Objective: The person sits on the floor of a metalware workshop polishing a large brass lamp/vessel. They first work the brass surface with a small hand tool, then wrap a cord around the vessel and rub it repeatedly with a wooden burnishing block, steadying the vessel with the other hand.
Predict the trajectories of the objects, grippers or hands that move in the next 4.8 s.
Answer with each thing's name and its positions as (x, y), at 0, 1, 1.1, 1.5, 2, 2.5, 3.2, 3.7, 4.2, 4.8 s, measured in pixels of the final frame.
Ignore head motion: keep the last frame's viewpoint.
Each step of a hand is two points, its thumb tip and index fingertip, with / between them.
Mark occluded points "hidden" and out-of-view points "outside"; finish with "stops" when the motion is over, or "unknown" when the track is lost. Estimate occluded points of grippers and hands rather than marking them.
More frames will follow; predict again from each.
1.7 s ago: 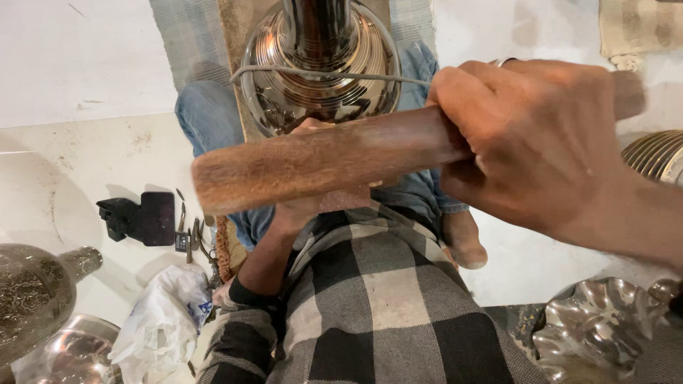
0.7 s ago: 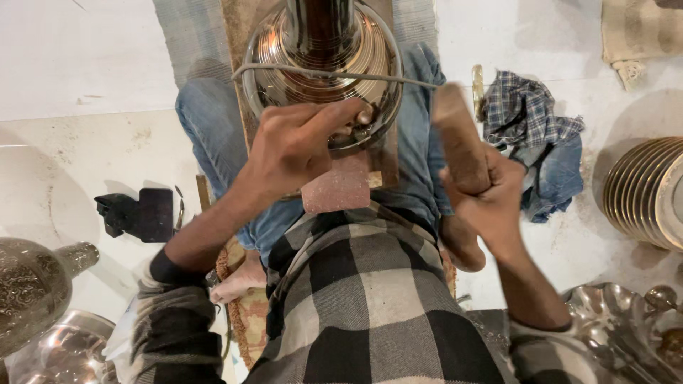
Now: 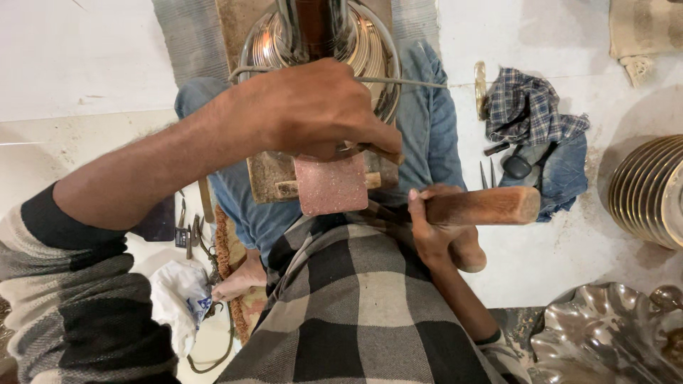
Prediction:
wooden mallet stick: (459, 208) (482, 144) (472, 132) (439, 126) (394, 153) (426, 119) (440, 127) (420, 136) (422, 165) (426, 196)
small metal chisel: (382, 153) (352, 127) (334, 130) (300, 175) (300, 170) (300, 165) (310, 171) (284, 94) (366, 130) (378, 158)
left hand: (350, 141)/(393, 145) (317, 137)/(347, 112) (305, 136)/(334, 108) (308, 155)/(308, 152) (320, 153)/(306, 148) (306, 142)/(303, 136) (312, 150)/(319, 136) (306, 112)/(301, 92) (322, 130)/(372, 116) (355, 154)/(385, 151)
right hand: (408, 184)/(426, 185) (458, 165)/(470, 142) (470, 157)/(482, 129) (459, 140)/(473, 116) (433, 155)/(445, 131) (443, 140)/(453, 114) (444, 130)/(457, 117) (407, 160)/(420, 143) (397, 179)/(406, 174) (406, 181)/(427, 167)

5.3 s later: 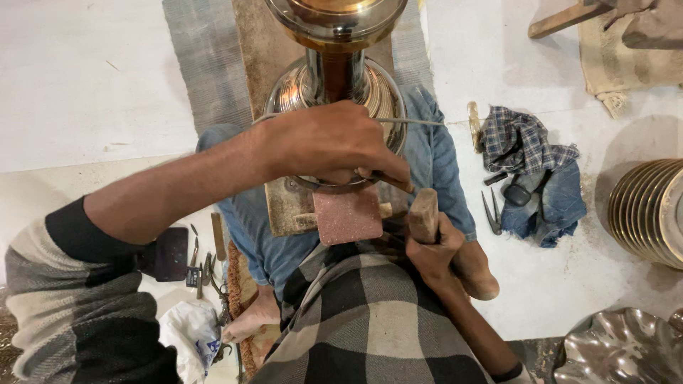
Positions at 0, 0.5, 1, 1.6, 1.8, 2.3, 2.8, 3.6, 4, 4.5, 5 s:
wooden mallet stick: (426, 224) (436, 230) (430, 212) (493, 191) (467, 161) (475, 137) (488, 167) (457, 218) (463, 227) (457, 194) (494, 147)
small metal chisel: (395, 182) (388, 188) (386, 176) (368, 151) (360, 151) (342, 150) (372, 150) (388, 166) (388, 168) (383, 153) (355, 138)
large brass vase: (335, 73) (335, 72) (334, 73) (336, 74) (339, 73) (342, 59) (345, 70) (349, 66) stops
left hand: (373, 166)/(404, 175) (377, 172)/(400, 183) (359, 158)/(395, 168) (365, 178)/(373, 141) (346, 158)/(367, 129) (322, 162)/(334, 136) (344, 164)/(365, 137) (353, 148)/(398, 157) (349, 146)/(398, 156) (348, 153)/(389, 142) (323, 151)/(354, 125)
right hand: (402, 199)/(418, 209) (412, 191)/(418, 193) (423, 198)/(433, 200) (463, 188)/(473, 190) (477, 174)/(478, 159) (483, 176)/(490, 139) (467, 183)/(476, 172) (428, 235)/(456, 207) (436, 231)/(460, 209) (454, 217)/(476, 176) (478, 187)/(486, 115)

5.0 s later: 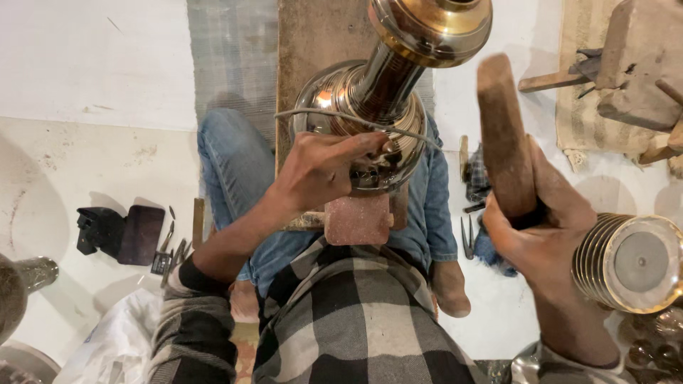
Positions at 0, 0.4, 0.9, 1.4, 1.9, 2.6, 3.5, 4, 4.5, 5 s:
wooden mallet stick: (514, 176) (462, 135) (449, 151) (468, 161) (513, 221) (432, 243) (457, 203) (462, 170) (460, 145) (479, 170)
small metal chisel: (381, 147) (342, 154) (325, 190) (352, 155) (387, 167) (389, 187) (384, 158) (353, 168) (322, 179) (328, 189)
large brass vase: (391, 78) (395, 63) (395, 73) (396, 69) (391, 76) stops
left hand: (345, 154)/(385, 135) (337, 158)/(344, 144) (333, 161)/(327, 148) (337, 162)/(350, 141) (365, 169)/(399, 156) (374, 183)/(403, 177) (357, 159)/(399, 147) (340, 157)/(363, 137) (330, 166)/(340, 148) (338, 168)/(355, 149)
right hand: (491, 210)/(515, 147) (493, 178)/(465, 88) (467, 172)/(392, 126) (480, 182)/(451, 132) (472, 235)/(489, 217) (423, 251)/(448, 230) (466, 226)/(483, 197) (487, 191)/(470, 149) (486, 183)/(418, 113) (478, 189)/(442, 143)

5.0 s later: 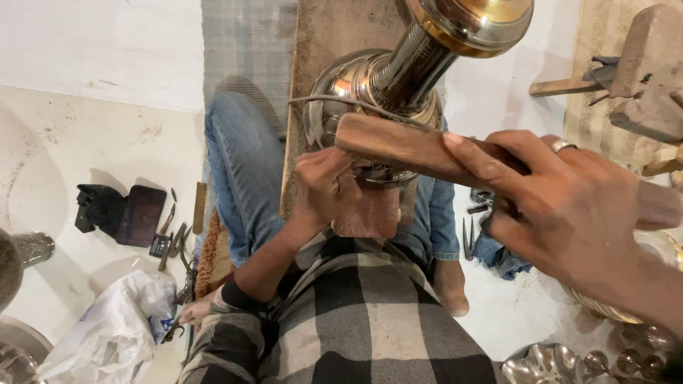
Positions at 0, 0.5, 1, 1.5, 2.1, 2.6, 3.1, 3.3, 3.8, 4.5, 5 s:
wooden mallet stick: (496, 169) (487, 226) (450, 228) (467, 198) (484, 175) (452, 157) (455, 164) (440, 195) (453, 241) (481, 184) (464, 173)
small metal chisel: (337, 179) (388, 173) (383, 162) (375, 154) (345, 170) (321, 182) (370, 152) (390, 164) (395, 189) (384, 161) (350, 191)
large brass vase: (414, 68) (415, 69) (415, 69) (414, 68) (413, 67) (409, 67) (412, 63) (407, 70) (402, 75) (398, 78) (375, 68)
left hand: (348, 159)/(368, 140) (375, 180)/(400, 160) (357, 153)/(395, 150) (349, 144)/(390, 136) (340, 153)/(364, 134) (331, 168)/(339, 155) (350, 156)/(371, 135) (352, 169)/(390, 151) (378, 179)/(405, 179) (384, 157)/(391, 144) (364, 164)/(362, 151)
right hand: (492, 188)/(461, 139) (474, 247)/(481, 203) (447, 249)/(467, 221) (472, 215)/(487, 184) (495, 198)/(476, 140) (477, 184)/(423, 127) (453, 195)/(451, 128) (428, 216)/(448, 167) (440, 241)/(460, 226) (436, 191)/(445, 184) (477, 200)/(495, 172)

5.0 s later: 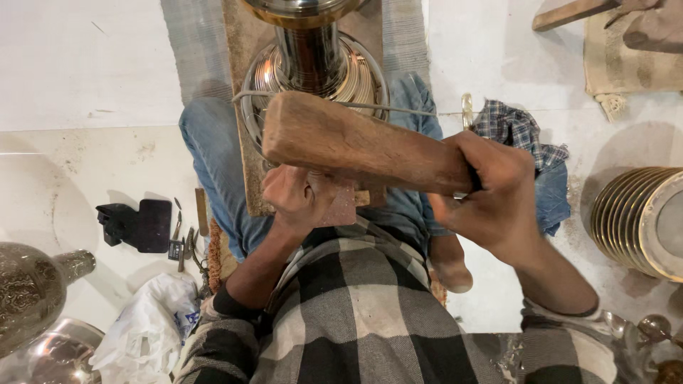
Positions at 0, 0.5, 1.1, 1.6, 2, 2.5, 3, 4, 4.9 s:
wooden mallet stick: (411, 160) (408, 174) (427, 192) (408, 215) (422, 217) (452, 203) (437, 187) (392, 149) (425, 203)
small metal chisel: (308, 190) hidden hidden (384, 168) (378, 172) (370, 165) (334, 161) (313, 197) (385, 162)
large brass vase: (309, 55) (311, 64) (309, 65) (306, 67) (307, 64) (309, 65) (314, 61) (313, 68) (310, 72)
left hand: (320, 160)/(314, 146) (338, 184)/(334, 173) (349, 181)/(364, 167) (351, 157)/(388, 155) (355, 165)/(385, 162) (342, 165)/(371, 153) (326, 153)/(333, 140) (325, 178)/(321, 175) (347, 158)/(384, 152)
right hand: (429, 188)/(443, 155) (438, 198)/(448, 175) (431, 208)/(443, 197) (388, 234)/(396, 229) (413, 221)/(420, 219) (441, 215)/(450, 206) (451, 207)/(460, 188) (443, 156)/(452, 145) (400, 223)/(409, 219)

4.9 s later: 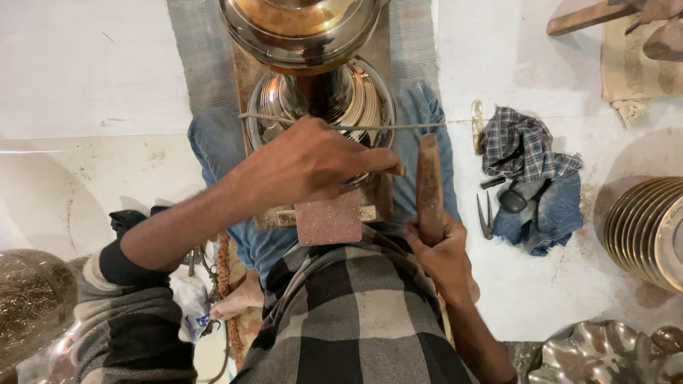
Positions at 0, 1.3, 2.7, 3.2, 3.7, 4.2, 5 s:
wooden mallet stick: (431, 208) (448, 172) (400, 138) (417, 144) (450, 184) (478, 207) (442, 152)
small metal chisel: (390, 170) hidden (309, 197) (345, 177) (382, 158) (390, 178) hidden
left hand: (351, 165)/(389, 159) (326, 184)/(340, 164) (317, 169)/(314, 162) (331, 178)/(338, 157) (349, 167)/(384, 151) (349, 168)/(392, 166) (327, 185)/(335, 154)
right hand: (406, 229)/(415, 224) (469, 198)/(477, 170) (425, 141)/(428, 126) (458, 168)/(458, 144) (415, 207)/(422, 206) (429, 215)/(437, 216) (473, 180)/(479, 147)

